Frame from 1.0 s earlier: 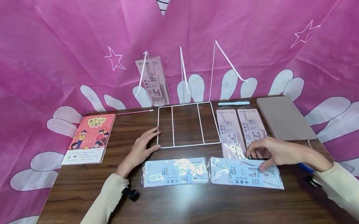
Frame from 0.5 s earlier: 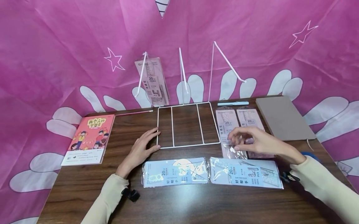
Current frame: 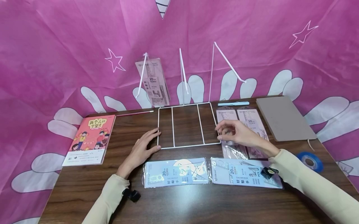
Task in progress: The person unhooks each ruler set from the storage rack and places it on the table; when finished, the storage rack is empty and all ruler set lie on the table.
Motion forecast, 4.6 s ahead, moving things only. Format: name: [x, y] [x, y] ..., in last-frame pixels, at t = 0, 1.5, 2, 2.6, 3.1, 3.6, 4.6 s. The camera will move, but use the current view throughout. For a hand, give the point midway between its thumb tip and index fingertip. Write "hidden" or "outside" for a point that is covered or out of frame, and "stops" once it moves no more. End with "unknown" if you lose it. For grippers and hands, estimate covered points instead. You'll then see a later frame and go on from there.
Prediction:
pink ruler set: [153, 83] [153, 83] [153, 83] [155, 83] [156, 84] [154, 87] [152, 103]
left hand: [163, 140] [151, 116] [148, 94] [150, 87] [154, 87] [153, 92] [149, 108]

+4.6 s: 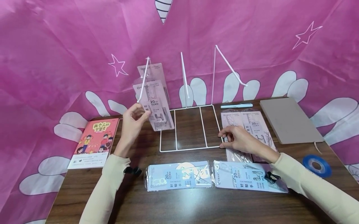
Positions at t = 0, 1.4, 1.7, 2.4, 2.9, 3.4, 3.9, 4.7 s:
pink ruler set: [154, 106] [150, 124] [149, 125] [149, 130] [149, 132] [147, 136] [129, 137] [123, 142]
left hand: [151, 111] [147, 129] [145, 130] [141, 135] [142, 135] [140, 139] [123, 141] [117, 140]

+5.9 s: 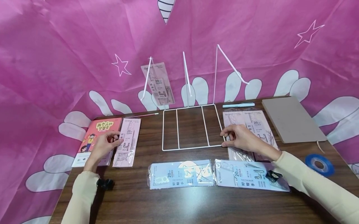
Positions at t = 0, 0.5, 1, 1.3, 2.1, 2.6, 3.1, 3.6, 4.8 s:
pink ruler set: [127, 142] [136, 142] stops
pink ruler set: [158, 84] [158, 84] [158, 84] [158, 84] [158, 85] [156, 87] [156, 96] [154, 107] [149, 125]
left hand: [123, 137] [124, 132] [141, 112] [149, 100] [162, 87] [159, 90] [158, 99] [156, 109] [152, 128]

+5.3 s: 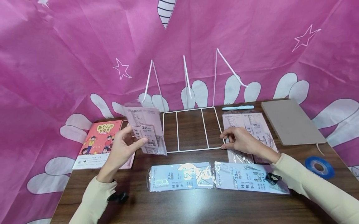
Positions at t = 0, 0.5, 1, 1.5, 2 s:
pink ruler set: [146, 130] [139, 132] [139, 134] [144, 136] hidden
left hand: [149, 134] [142, 136] [139, 134] [143, 134] unknown

